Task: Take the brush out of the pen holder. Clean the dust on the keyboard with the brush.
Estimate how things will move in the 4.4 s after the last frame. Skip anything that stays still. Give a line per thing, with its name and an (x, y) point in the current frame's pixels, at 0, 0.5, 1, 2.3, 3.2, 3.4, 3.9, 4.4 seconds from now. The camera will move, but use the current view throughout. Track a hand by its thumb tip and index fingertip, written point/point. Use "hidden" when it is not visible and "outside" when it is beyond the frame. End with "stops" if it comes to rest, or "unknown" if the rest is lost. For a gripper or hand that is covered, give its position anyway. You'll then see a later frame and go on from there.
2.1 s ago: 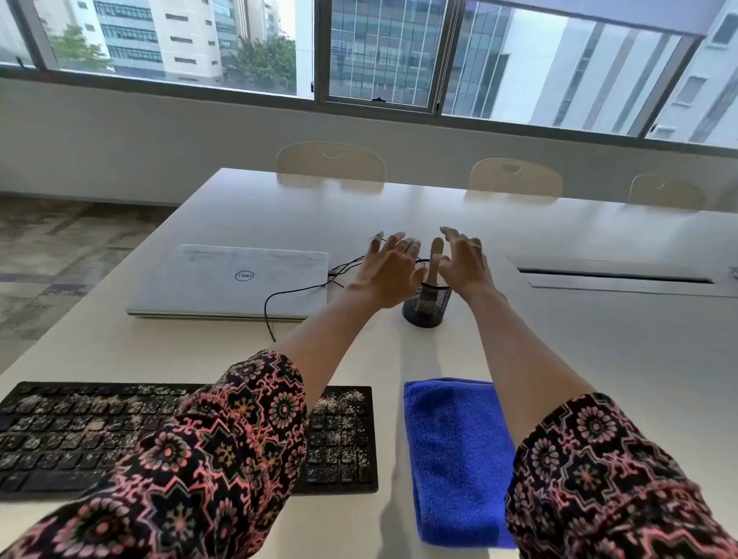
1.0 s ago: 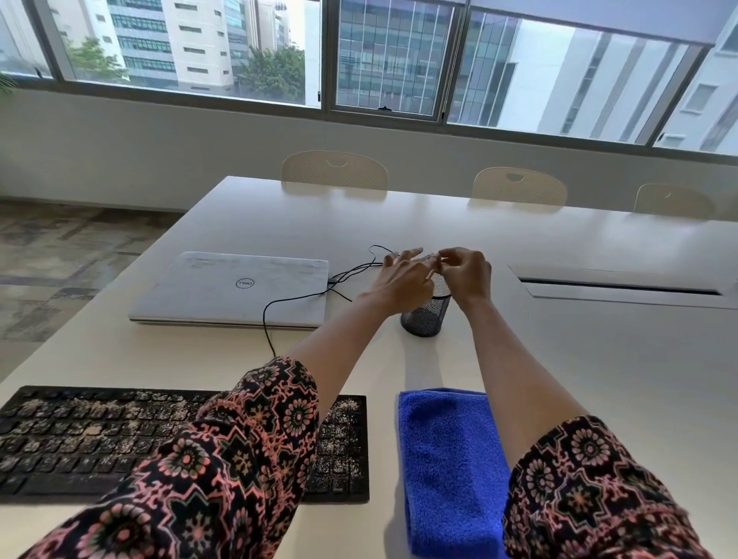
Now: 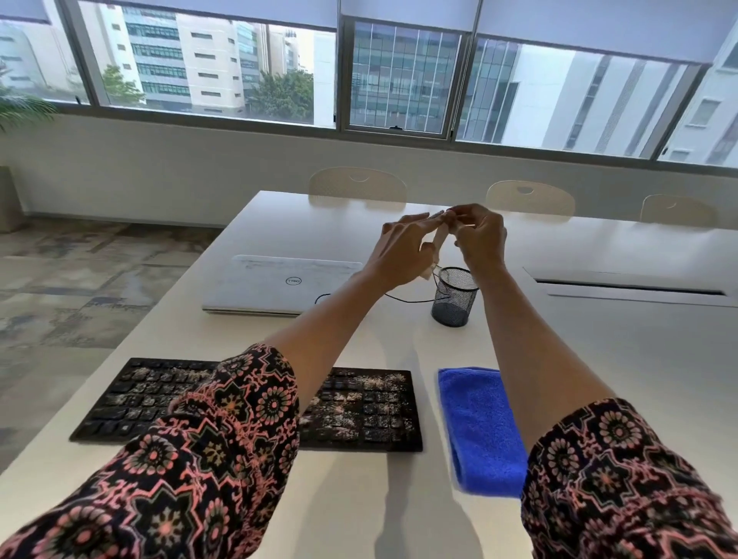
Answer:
small wooden-handled paintbrush: (437, 246) (334, 270) (254, 288) (165, 323) (124, 334) (116, 331) (107, 338) (113, 339)
left hand: (421, 246)/(439, 213) (331, 254)/(337, 233) (260, 277)/(264, 274) (132, 349)/(143, 338) (124, 459)/(103, 365) (124, 453)/(105, 364) stops
right hand: (447, 224)/(443, 216) (351, 244)/(344, 235) (266, 260)/(257, 251) (176, 304)/(168, 302) (118, 329)/(112, 322) (111, 322)/(105, 316) (103, 329)/(103, 325) (109, 326)/(109, 322)

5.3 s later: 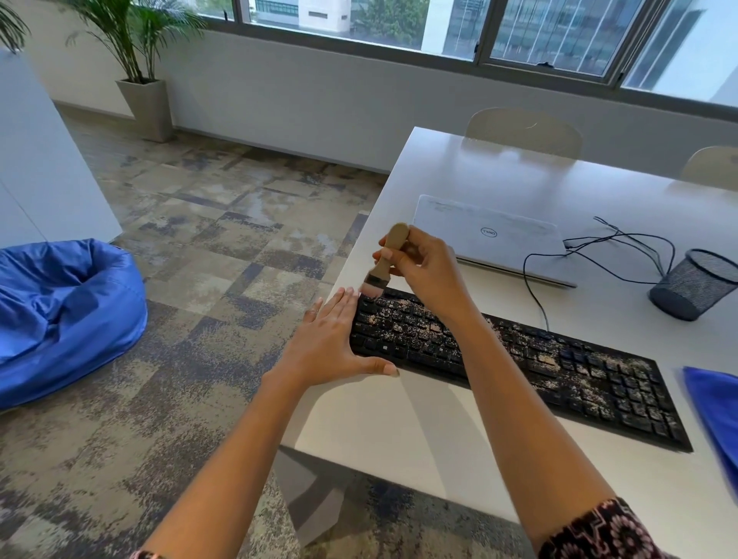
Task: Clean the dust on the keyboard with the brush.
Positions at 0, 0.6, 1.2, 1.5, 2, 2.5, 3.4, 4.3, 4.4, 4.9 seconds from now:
small wooden-handled paintbrush: (384, 262) (391, 261) (396, 266) (400, 256) (395, 260) (384, 256) (393, 256) (405, 265) (400, 259) (405, 258)
right hand: (383, 251)/(381, 242) (389, 250)/(394, 249) (396, 255)/(402, 265) (400, 244)/(402, 259) (394, 246)/(398, 261) (379, 245)/(385, 269) (389, 242)/(393, 262) (399, 248)/(408, 274) (396, 245)/(402, 271) (399, 246)/(401, 262)

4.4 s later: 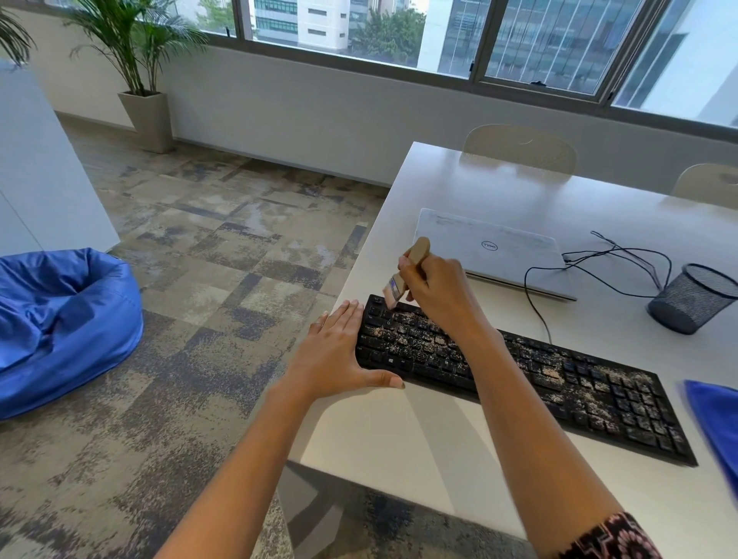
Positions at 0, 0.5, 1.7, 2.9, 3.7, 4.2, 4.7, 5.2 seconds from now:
small wooden-handled paintbrush: (406, 272) (410, 271) (435, 279) (412, 275) (409, 284) (410, 284) (408, 287) (400, 276)
right hand: (402, 259)/(407, 284) (405, 260)/(407, 276) (431, 263)/(433, 286) (407, 260)/(412, 290) (405, 270)/(412, 302) (406, 269)/(410, 296) (406, 263)/(410, 295) (395, 258)/(402, 289)

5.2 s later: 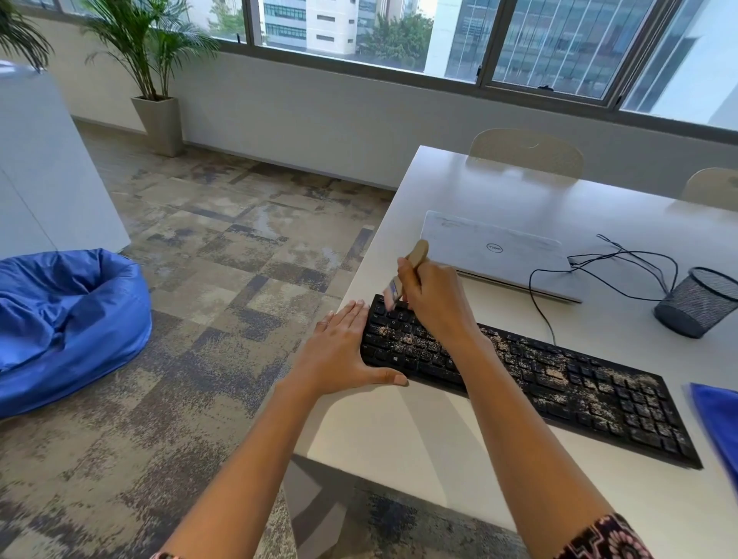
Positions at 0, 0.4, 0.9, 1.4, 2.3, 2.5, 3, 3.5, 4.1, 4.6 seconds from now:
small wooden-handled paintbrush: (405, 275) (402, 292) (398, 292) (396, 299) (392, 302) (406, 305) (416, 308) (416, 314) (396, 309) (394, 305)
right hand: (400, 258)/(407, 288) (397, 277)/(402, 304) (392, 280)/(399, 310) (392, 284)/(398, 316) (387, 291)/(394, 316) (402, 287)/(414, 315) (412, 289)/(420, 319) (411, 294)/(414, 320) (395, 286)/(395, 315) (392, 286)/(391, 312)

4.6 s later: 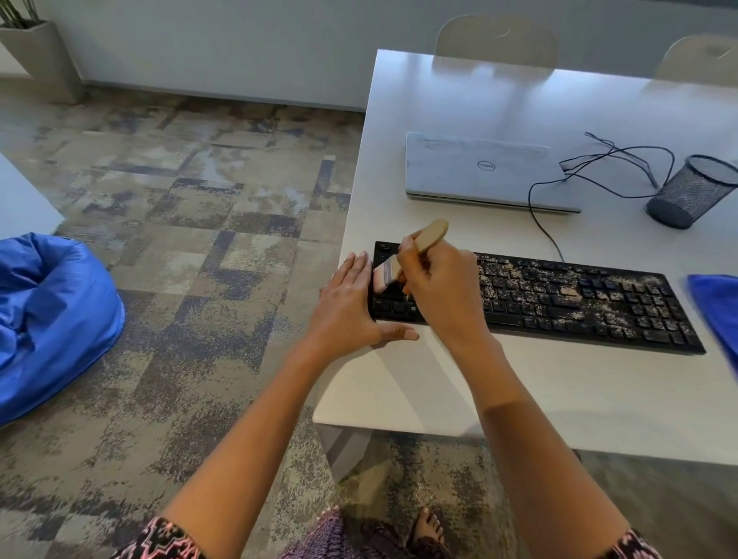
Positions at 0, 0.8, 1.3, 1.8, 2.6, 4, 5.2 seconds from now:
small wooden-handled paintbrush: (408, 256) (409, 260) (410, 274) (423, 251) (426, 269) (409, 251) (405, 246)
right hand: (404, 236)/(405, 263) (403, 244)/(412, 273) (407, 252)/(422, 285) (418, 235)/(423, 268) (420, 248)/(433, 282) (406, 229)/(413, 264) (396, 228)/(411, 262)

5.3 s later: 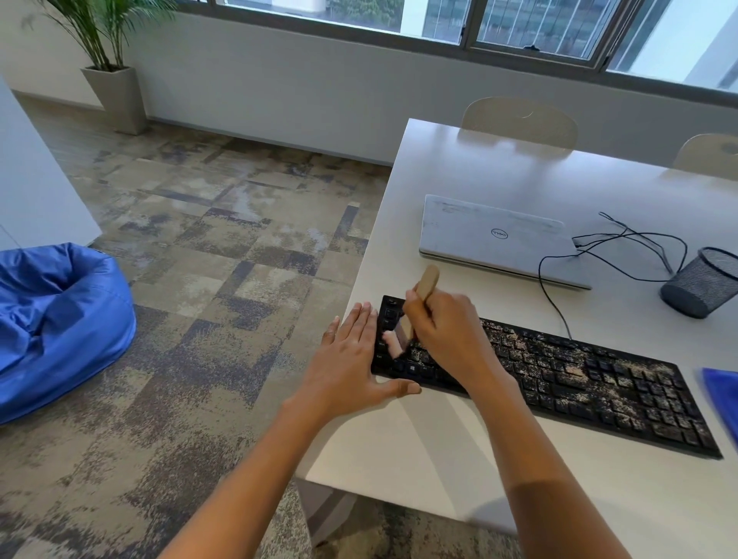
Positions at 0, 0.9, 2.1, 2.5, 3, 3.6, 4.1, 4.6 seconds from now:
small wooden-handled paintbrush: (412, 312) (413, 314) (413, 325) (417, 320) (431, 321) (430, 314) (424, 322) (421, 325)
left hand: (419, 386)/(372, 304) (420, 387)/(373, 301) (423, 399)/(374, 301) (419, 392)/(375, 303) (397, 310)/(400, 285) (396, 307)/(401, 285) (393, 307)/(400, 286) (386, 302)/(394, 282)
right hand: (408, 290)/(421, 324) (407, 288)/(422, 322) (404, 299)/(421, 332) (409, 295)/(427, 328) (426, 296)/(442, 331) (425, 296)/(436, 331) (419, 300)/(434, 335) (417, 301)/(437, 335)

